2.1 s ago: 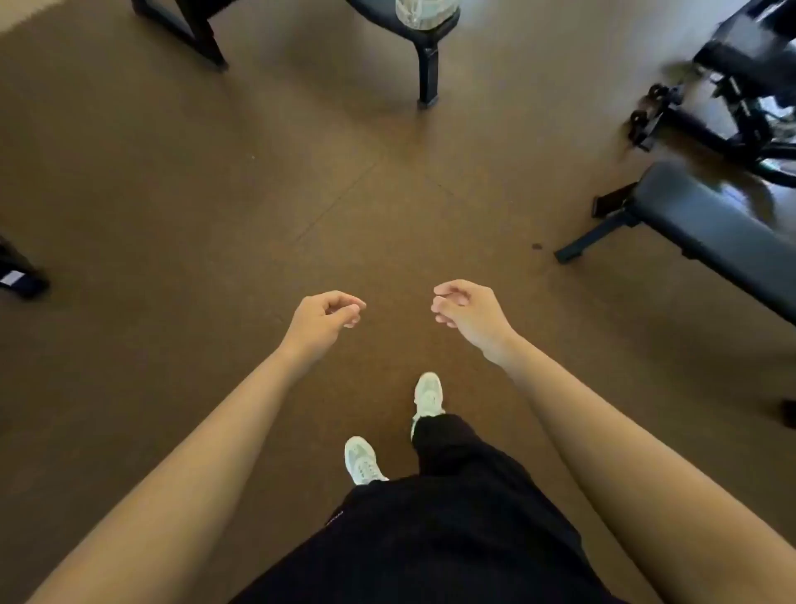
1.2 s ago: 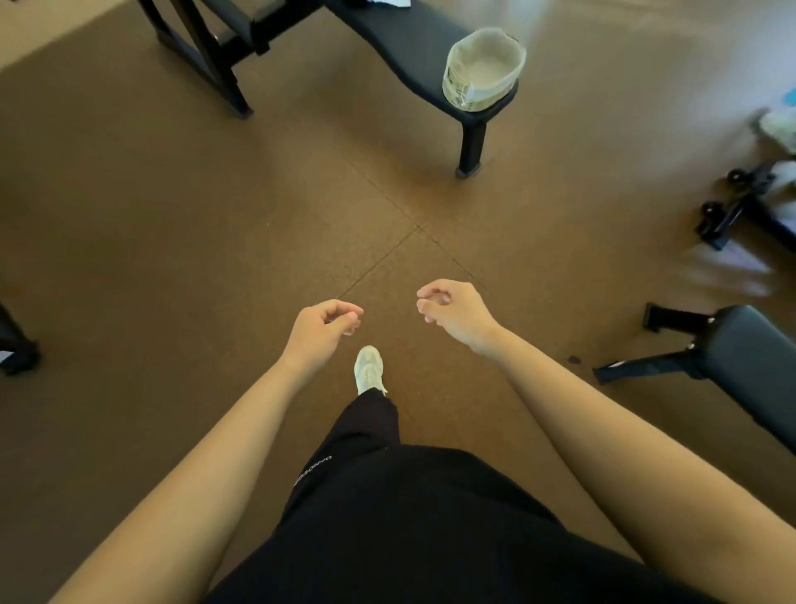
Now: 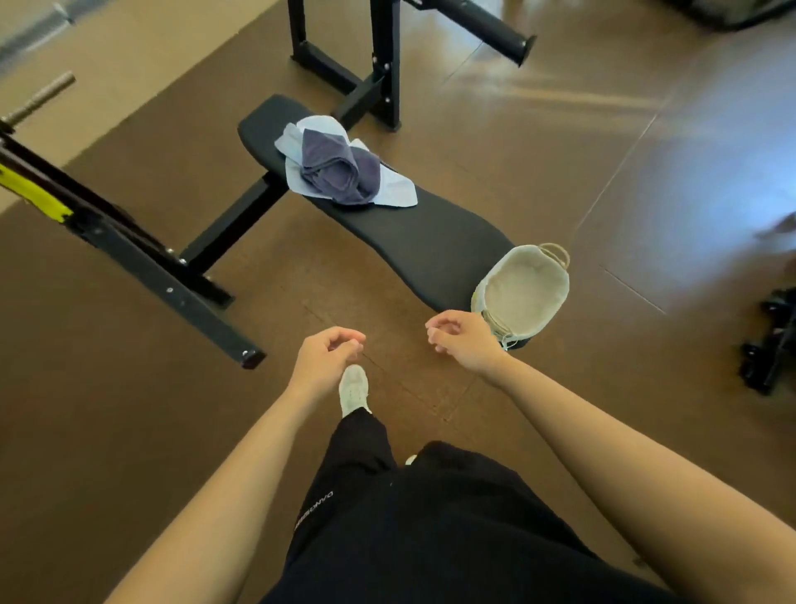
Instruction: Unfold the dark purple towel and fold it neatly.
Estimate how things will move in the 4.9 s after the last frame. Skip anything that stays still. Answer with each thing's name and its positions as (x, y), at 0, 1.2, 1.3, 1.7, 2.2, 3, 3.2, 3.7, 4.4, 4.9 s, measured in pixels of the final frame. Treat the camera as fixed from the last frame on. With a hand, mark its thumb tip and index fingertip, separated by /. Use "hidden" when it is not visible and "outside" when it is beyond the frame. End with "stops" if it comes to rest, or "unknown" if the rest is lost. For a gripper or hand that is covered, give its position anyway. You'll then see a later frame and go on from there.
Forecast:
dark purple towel: (340, 168) (343, 151) (343, 155) (342, 147) (361, 114) (471, 99) (450, 128) (404, 211) (406, 208) (412, 202)
left hand: (352, 346)/(364, 344) (339, 159)/(337, 153) (337, 158)/(337, 155) (338, 139)/(334, 149) (349, 105)/(353, 101) (409, 53)/(416, 68) (387, 110)/(391, 123) (353, 208)/(354, 213) (346, 158)/(344, 157) (351, 158)/(347, 160)
right hand: (430, 332)/(427, 332) (350, 162)/(354, 162) (351, 164)/(352, 165) (354, 152)/(352, 157) (380, 109)/(383, 113) (536, 136)/(533, 137) (498, 188)/(500, 191) (407, 273)/(419, 279) (403, 210)/(434, 214) (402, 209)/(435, 209)

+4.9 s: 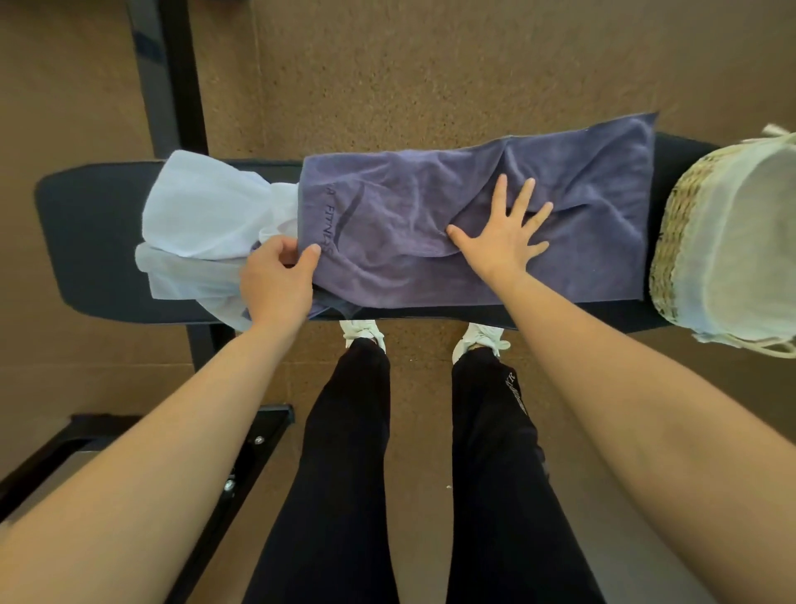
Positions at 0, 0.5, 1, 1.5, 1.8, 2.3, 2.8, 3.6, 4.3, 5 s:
dark purple towel: (473, 222) (466, 236) (487, 236) (489, 232) (494, 231) (547, 235) (614, 241) (575, 227) (547, 239) (584, 244)
left hand: (312, 244)/(307, 251) (283, 264)/(284, 270) (332, 268)/(335, 268) (319, 203)/(318, 223) (319, 175)/(310, 175) (446, 93)/(436, 105) (642, 118)/(633, 118) (527, 252)/(511, 245) (462, 317)/(459, 326) (476, 239)/(485, 238)
right hand: (448, 230)/(504, 181) (480, 306)/(524, 271) (336, 298)/(345, 266) (333, 282)/(333, 280) (348, 300)/(345, 285) (493, 313)/(490, 312) (616, 333)/(624, 334) (623, 320)/(638, 315) (599, 329)/(601, 336) (657, 310)/(652, 298)

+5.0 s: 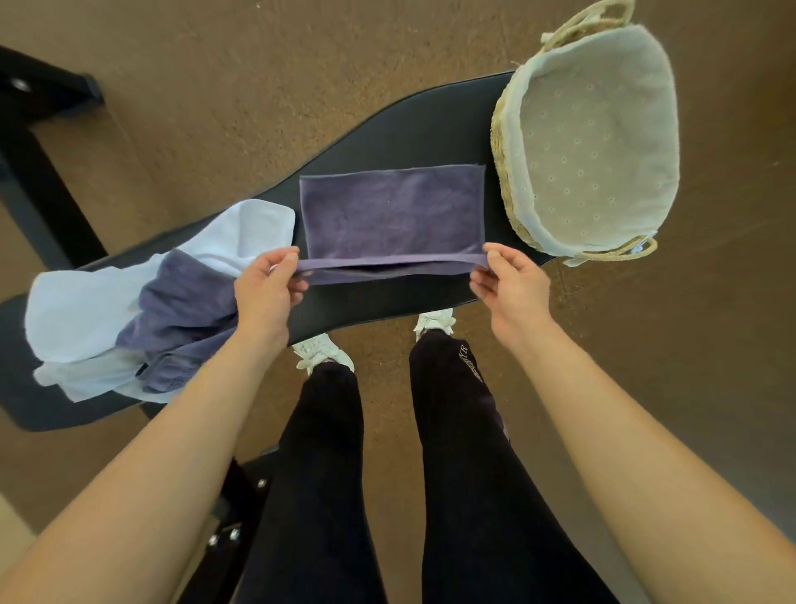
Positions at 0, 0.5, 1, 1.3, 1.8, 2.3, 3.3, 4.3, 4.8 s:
dark purple towel: (392, 224) (395, 208) (399, 212) (408, 249) (397, 246) (400, 247) (463, 241) (435, 253) (448, 251)
left hand: (293, 258)/(298, 254) (300, 189)/(281, 176) (330, 252)/(314, 247) (340, 293)/(336, 293) (345, 275)/(333, 270) (357, 272)/(341, 251) (445, 275)/(435, 217) (437, 292)/(394, 264) (415, 294)/(425, 254)
right hand: (490, 258)/(483, 248) (461, 195)/(485, 174) (464, 262)/(459, 233) (468, 278)/(471, 262) (407, 276)/(399, 217) (403, 293)/(398, 216) (494, 263)/(503, 238) (432, 294)/(442, 211) (466, 205)/(448, 222)

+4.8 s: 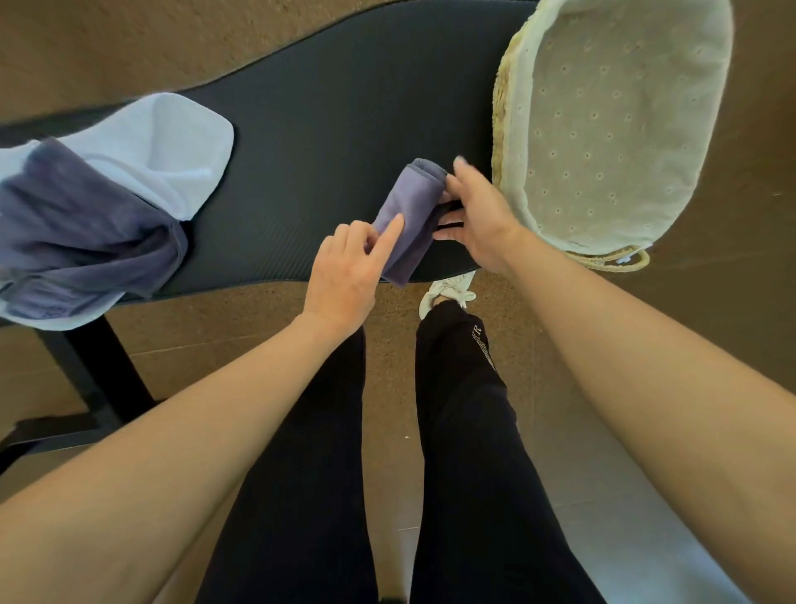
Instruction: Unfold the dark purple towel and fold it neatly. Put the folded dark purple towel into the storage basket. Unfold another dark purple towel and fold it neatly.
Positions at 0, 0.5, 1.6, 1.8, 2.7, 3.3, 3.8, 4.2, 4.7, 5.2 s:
dark purple towel: (410, 218) (416, 229) (625, 95) (627, 63) (619, 40) (602, 49) (590, 64) stops
dark purple towel: (81, 234) (81, 234) (81, 234) (81, 234) (81, 234) (81, 234) (81, 234) (81, 234) (107, 225) (88, 246)
left hand: (367, 261)/(386, 216) (398, 241)/(381, 214) (606, 104)/(585, 57) (609, 59)/outside (544, 152)/(570, 72) (549, 154)/(560, 95) (426, 214)/(433, 200) (185, 251)/(165, 227) (83, 257)/(41, 230) (83, 263)/(95, 260)
right hand: (446, 166)/(423, 182) (436, 211)/(444, 173) (642, 100)/(650, 86) (626, 76)/(625, 89) (630, 78)/(670, 68) (585, 131)/(607, 53) (511, 176)/(513, 167) (255, 243)/(258, 227) (97, 214)/(104, 198) (71, 258)/(62, 261)

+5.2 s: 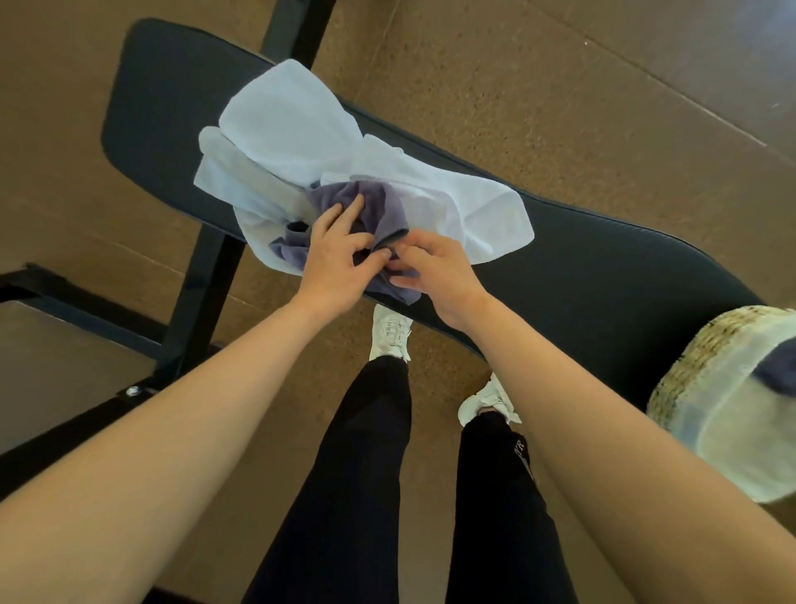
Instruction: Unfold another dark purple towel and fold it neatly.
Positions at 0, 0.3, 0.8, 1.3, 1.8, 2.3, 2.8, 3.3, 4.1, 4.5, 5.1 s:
dark purple towel: (363, 230) (355, 230) (368, 246) (450, 314) (547, 316) outside (543, 286) (532, 277) (515, 277) (524, 292) (497, 283)
left hand: (385, 255)/(381, 252) (386, 256)/(383, 258) (381, 266)/(384, 287) (470, 292)/(423, 323) (525, 281)/(510, 261) (791, 45)/(756, 50) (439, 369)/(439, 333) (500, 363)/(537, 323) (479, 367)/(505, 333) (479, 328)/(488, 306) (400, 237)/(391, 237)
right hand: (398, 253)/(384, 249) (376, 248)/(382, 243) (413, 258)/(400, 262) (529, 294)/(516, 299) (655, 308)/(658, 337) outside (557, 438)/(573, 407) (581, 387)/(595, 359) (575, 390)/(592, 358) (576, 372)/(594, 357) (460, 156)/(460, 129)

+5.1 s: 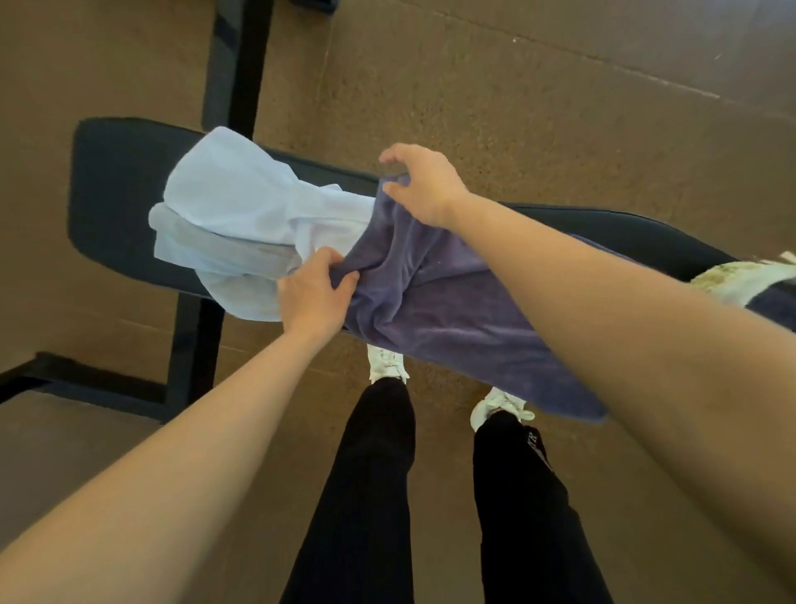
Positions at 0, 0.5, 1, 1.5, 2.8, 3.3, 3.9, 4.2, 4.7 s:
dark purple towel: (460, 293) (414, 281) (395, 271) (463, 293) (550, 318) (534, 308) (532, 327) (528, 349) (571, 338)
left hand: (350, 270)/(341, 272) (287, 270)/(288, 268) (272, 273)/(268, 284) (354, 351)/(348, 344) (505, 409)/(492, 392) (458, 353)/(418, 352) (443, 371)/(425, 365) (423, 387)/(413, 379) (479, 303)/(484, 304)
right hand: (390, 184)/(386, 158) (369, 168)/(362, 162) (345, 129)/(334, 133) (455, 184)/(446, 170) (624, 336)/(630, 319) (569, 396)/(563, 407) (558, 425)/(554, 417) (562, 451)/(555, 445) (645, 398)/(642, 386)

